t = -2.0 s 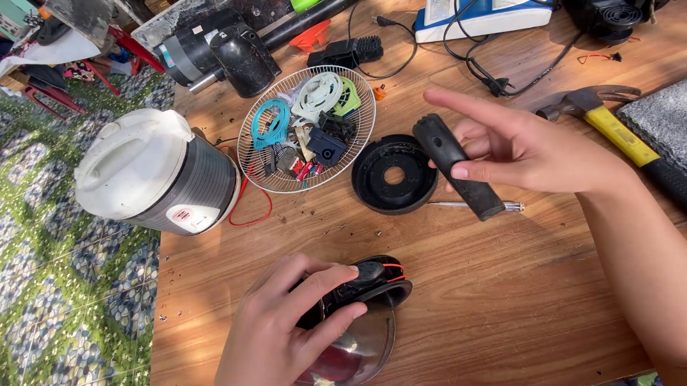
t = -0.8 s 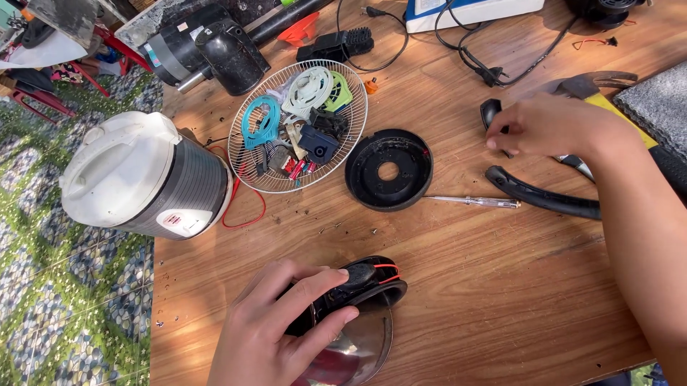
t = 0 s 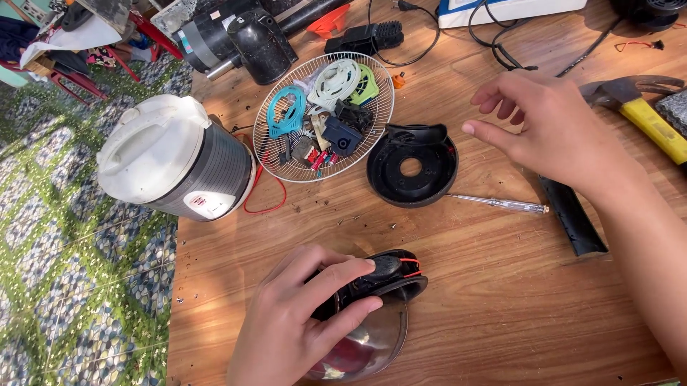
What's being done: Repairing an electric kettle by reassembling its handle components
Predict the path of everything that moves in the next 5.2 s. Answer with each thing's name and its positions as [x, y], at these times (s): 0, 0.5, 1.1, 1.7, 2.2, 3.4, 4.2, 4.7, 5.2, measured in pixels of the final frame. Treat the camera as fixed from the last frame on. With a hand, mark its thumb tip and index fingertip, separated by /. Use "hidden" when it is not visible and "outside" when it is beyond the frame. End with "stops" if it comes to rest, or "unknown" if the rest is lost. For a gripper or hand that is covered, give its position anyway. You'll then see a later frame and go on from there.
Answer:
steel electric kettle with black handle: [367, 314] [364, 314] [351, 320] [353, 328] [350, 329] [348, 326] [349, 326] [347, 328] [345, 331]
black switch cover with oval hole: [416, 134] [401, 139] [400, 135] [404, 243] [394, 252] [378, 254] [377, 262] [378, 254] [385, 277]
left hand: [373, 301]/[371, 266] [377, 297]/[375, 265] [373, 299]/[372, 266] [372, 304]/[366, 268] [372, 307]/[364, 276] [366, 295]/[337, 261] [371, 305]/[341, 277] [368, 301]/[352, 283] [371, 304]/[346, 303]
right hand: [469, 128]/[482, 110] [418, 155]/[418, 140] [421, 145]/[424, 135] [412, 274]/[439, 241] [413, 266]/[397, 229] [391, 269]/[377, 230] [396, 272]/[382, 240] [393, 255]/[369, 232] [382, 283]/[366, 264]

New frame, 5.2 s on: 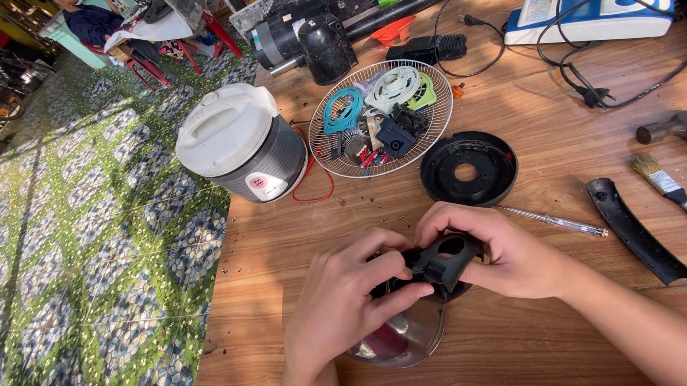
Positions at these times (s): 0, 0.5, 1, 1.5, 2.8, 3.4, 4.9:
black switch cover with oval hole: [447, 261] [458, 266] [466, 277] [459, 266] [476, 263] [516, 242] [499, 284]
left hand: [429, 285]/[403, 281] [433, 291]/[413, 274] [431, 289]/[404, 279] [424, 285]/[396, 277] [425, 292]/[392, 281] [420, 287]/[389, 277] [423, 291]/[398, 275]
right hand: [441, 267]/[422, 251] [458, 272]/[434, 260] [485, 275]/[431, 257] [468, 272]/[427, 252] [448, 280]/[430, 258] [494, 253]/[468, 227] [489, 286]/[452, 260]

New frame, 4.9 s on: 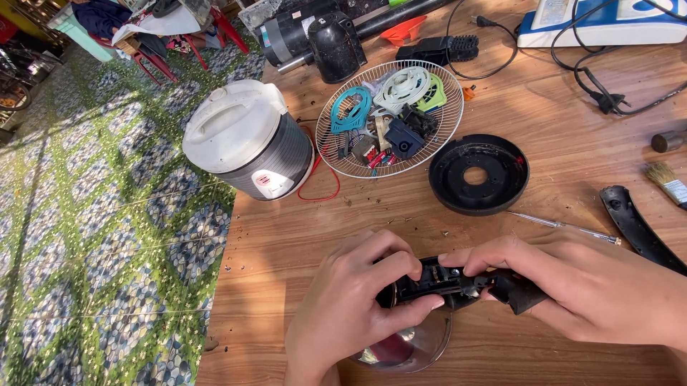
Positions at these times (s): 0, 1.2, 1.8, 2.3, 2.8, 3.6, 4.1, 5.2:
steel electric kettle with black handle: [408, 309] [407, 311] [416, 310] [411, 312] [404, 312] [402, 314] [396, 318] [393, 311]
black switch cover with oval hole: [515, 291] [499, 275] [512, 273] [468, 259] [441, 263] [441, 264] [430, 273] [486, 230]
left hand: [438, 296]/[412, 278] [447, 299]/[414, 288] [448, 295]/[417, 285] [453, 299]/[417, 288] [425, 286]/[396, 273] [422, 290]/[403, 253] [431, 302]/[406, 258] [425, 290]/[396, 268]
right hand: [505, 293]/[466, 265] [463, 288]/[453, 267] [530, 276]/[451, 264] [437, 294]/[457, 248] [445, 282]/[419, 256] [445, 290]/[425, 245] [451, 294]/[427, 247] [513, 244]/[478, 211]

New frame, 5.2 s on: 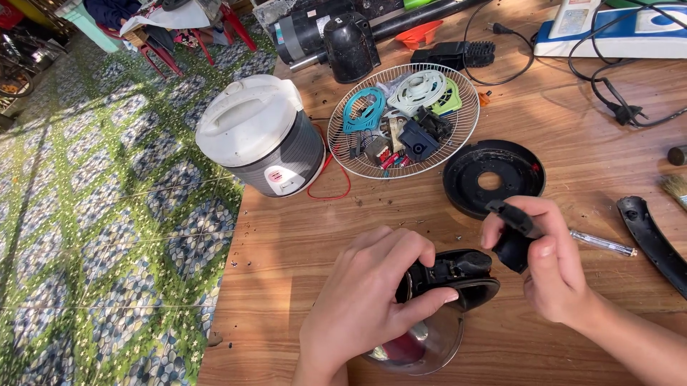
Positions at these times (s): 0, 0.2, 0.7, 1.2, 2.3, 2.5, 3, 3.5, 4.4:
black switch cover with oval hole: [514, 233] [566, 230] [516, 269] [513, 270] [510, 281] [510, 263] [464, 251] [459, 240] [445, 263]
left hand: [453, 290]/[424, 266] [454, 290]/[434, 272] [456, 290]/[430, 276] [462, 298]/[442, 282] [463, 297]/[442, 276] [460, 295]/[435, 276] [447, 286]/[418, 267] [448, 286]/[427, 254] [448, 296]/[427, 247]
right hand: [545, 246]/[504, 213] [616, 227]/[537, 213] [482, 278]/[470, 255] [480, 279]/[472, 256] [477, 283]/[459, 270] [479, 279]/[496, 233] [481, 265]/[462, 229] [485, 246]/[471, 224] [471, 274]/[450, 235]

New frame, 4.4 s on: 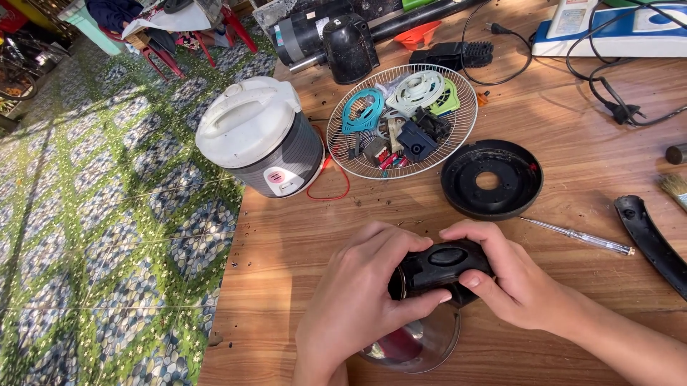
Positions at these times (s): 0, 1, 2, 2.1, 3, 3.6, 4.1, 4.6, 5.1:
steel electric kettle with black handle: [415, 309] [399, 303] [388, 298] [386, 298] [426, 314] [420, 304] [401, 312] [406, 313] [400, 308]
black switch cover with oval hole: [443, 263] [451, 273] [456, 279] [454, 278] [468, 275] [471, 267] [444, 275] [449, 276] [451, 284]
left hand: [446, 296]/[425, 247] [457, 290]/[422, 267] [449, 301]/[421, 263] [451, 298]/[421, 265] [465, 352]/[433, 270] [499, 335]/[446, 255] [435, 346]/[417, 262] [435, 314]/[415, 271] [432, 315]/[414, 271]
right hand: [469, 273]/[449, 235] [463, 284]/[441, 249] [479, 305]/[455, 253] [474, 305]/[450, 253] [495, 268]/[460, 254] [493, 274]/[459, 247] [451, 299]/[429, 250] [445, 297]/[429, 260] [448, 309]/[425, 268]

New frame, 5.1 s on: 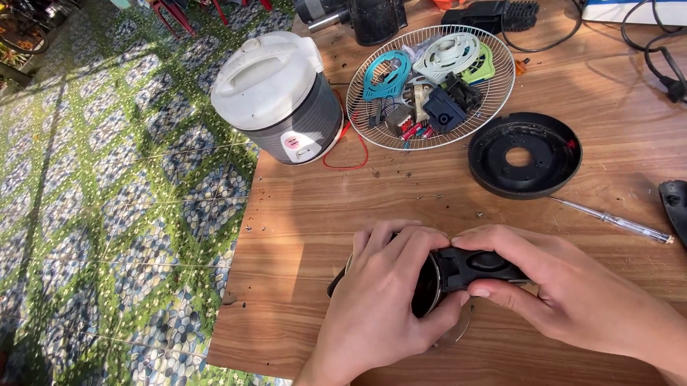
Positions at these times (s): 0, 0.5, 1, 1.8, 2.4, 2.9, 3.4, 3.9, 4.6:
steel electric kettle with black handle: [424, 287] [424, 284] [426, 282] [423, 281] [431, 294] [426, 291] [424, 291] [424, 311] [427, 302]
black switch cover with oval hole: [479, 266] [477, 263] [487, 263] [479, 254] [490, 282] [502, 287] [474, 284] [471, 286] [475, 256]
left hand: [461, 298]/[444, 251] [469, 289]/[446, 246] [469, 290]/[453, 254] [457, 265]/[441, 240] [501, 309]/[499, 262] [503, 307]/[493, 285] [495, 314]/[466, 249] [484, 213]/[434, 266] [474, 194]/[436, 241]
right hand: [474, 292]/[452, 248] [470, 293]/[450, 246] [486, 279]/[490, 277] [485, 230]/[498, 288] [483, 234]/[504, 301] [483, 240]/[495, 298] [479, 236]/[503, 304] [472, 240]/[507, 308] [487, 210]/[501, 284]

